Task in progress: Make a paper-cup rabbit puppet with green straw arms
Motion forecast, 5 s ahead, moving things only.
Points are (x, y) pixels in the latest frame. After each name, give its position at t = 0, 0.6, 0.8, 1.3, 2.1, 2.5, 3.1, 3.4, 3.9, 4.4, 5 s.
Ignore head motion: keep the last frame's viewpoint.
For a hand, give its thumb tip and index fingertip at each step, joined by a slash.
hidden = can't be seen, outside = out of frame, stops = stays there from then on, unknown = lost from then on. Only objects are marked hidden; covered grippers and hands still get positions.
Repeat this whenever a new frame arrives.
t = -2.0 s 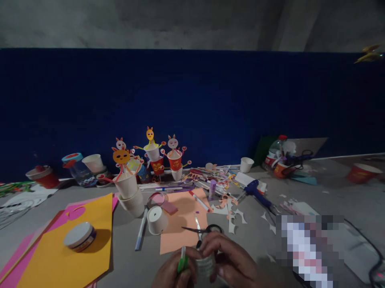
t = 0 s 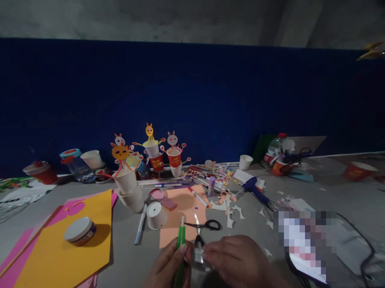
bunch of green and white straws: (180, 254) (182, 261) (183, 262) (184, 261) (185, 244) (187, 240) (183, 240) (183, 238) (190, 250) (190, 253) (178, 256)
roll of clear tape: (200, 258) (205, 264) (207, 264) (206, 270) (209, 251) (202, 253) (202, 254) (204, 251) (210, 250) (214, 254) (212, 232)
left hand: (191, 256)/(191, 257) (191, 239)/(195, 256) (192, 240)/(196, 257) (191, 241)/(193, 258) (192, 244)/(200, 246) (193, 245)/(202, 245) (190, 241)/(199, 246) (190, 237)/(199, 243) (197, 232)/(205, 236) (199, 232)/(204, 243) (203, 227)/(201, 242)
right hand: (215, 264)/(199, 264) (215, 263)/(217, 271) (224, 263)/(220, 274) (214, 273)/(217, 274) (210, 237)/(212, 242) (204, 235)/(200, 227) (209, 244)/(208, 246) (208, 238)/(208, 243) (215, 233)/(213, 237) (215, 236)/(215, 242) (208, 222)/(212, 227)

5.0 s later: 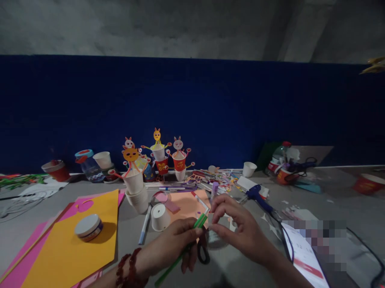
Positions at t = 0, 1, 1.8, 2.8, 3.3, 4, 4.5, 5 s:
bunch of green and white straws: (182, 254) (171, 212) (171, 217) (169, 225) (168, 228) (203, 214) (203, 210) (201, 216)
roll of clear tape: (215, 232) (209, 217) (212, 211) (218, 220) (215, 221) (211, 233) (211, 230) (214, 235)
left hand: (207, 228)/(204, 243) (203, 204)/(196, 217) (208, 203)/(203, 216) (212, 212)/(208, 233) (210, 216)/(205, 235) (200, 223)/(198, 241) (202, 219)/(198, 235) (207, 225)/(200, 244)
right hand: (212, 223)/(215, 227) (213, 200)/(216, 202) (212, 190)/(214, 192) (211, 193)/(214, 193) (217, 194)/(218, 185) (213, 212)/(207, 213) (208, 210)/(206, 215) (203, 219)/(203, 221)

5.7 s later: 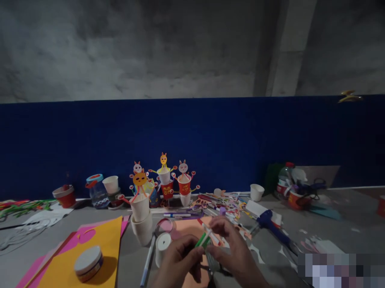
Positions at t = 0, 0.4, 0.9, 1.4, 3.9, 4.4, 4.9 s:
bunch of green and white straws: (201, 242) (200, 243) (183, 274) (178, 269) (199, 256) (202, 254) (204, 255)
roll of clear tape: (212, 258) (211, 249) (210, 249) (212, 241) hidden hidden (220, 276)
left hand: (205, 247)/(203, 257) (204, 248)/(204, 258) (204, 270)/(210, 279) (201, 263)/(206, 266) (202, 258)/(202, 278) (208, 258)/(209, 257) (207, 257)/(207, 257)
right hand: (209, 245)/(211, 231) (213, 250)/(207, 248) (211, 253)/(210, 257) (214, 251)/(210, 250) unknown

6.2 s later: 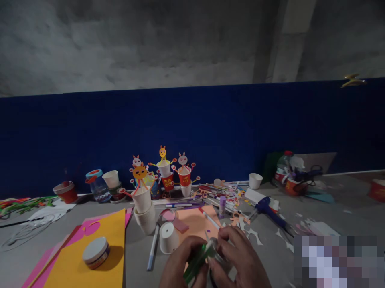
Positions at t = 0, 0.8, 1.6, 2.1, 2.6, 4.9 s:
bunch of green and white straws: (197, 262) (199, 243) (198, 244) (199, 261) (201, 258) (202, 264)
roll of clear tape: (220, 256) (216, 257) (219, 250) (219, 248) (219, 246) (205, 232)
left hand: (212, 263)/(208, 251) (206, 242)/(208, 243) (201, 244)/(204, 238) (202, 239)/(200, 243) (203, 244)/(201, 243) (195, 246)/(193, 238)
right hand: (216, 257)/(214, 257) (211, 261)/(217, 265) (213, 255)/(218, 258) (212, 246)/(220, 253) (213, 245)/(220, 250) unknown

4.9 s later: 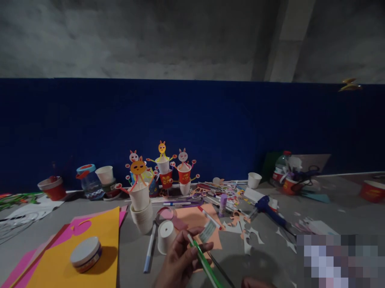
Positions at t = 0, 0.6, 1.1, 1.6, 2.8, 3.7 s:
bunch of green and white straws: (206, 266) (213, 271) (212, 270) (211, 272) (211, 275) (211, 276)
roll of clear tape: (209, 230) (217, 242) (216, 242) (220, 245) (224, 263) (229, 264)
black-handled scissors: hidden hidden hidden (250, 243) (233, 234) (246, 244)
left hand: (199, 246)/(195, 237) (206, 258)/(201, 253) (205, 257)/(201, 251) (208, 267)/(204, 260) (212, 283)/(210, 274) (212, 281)/(211, 271)

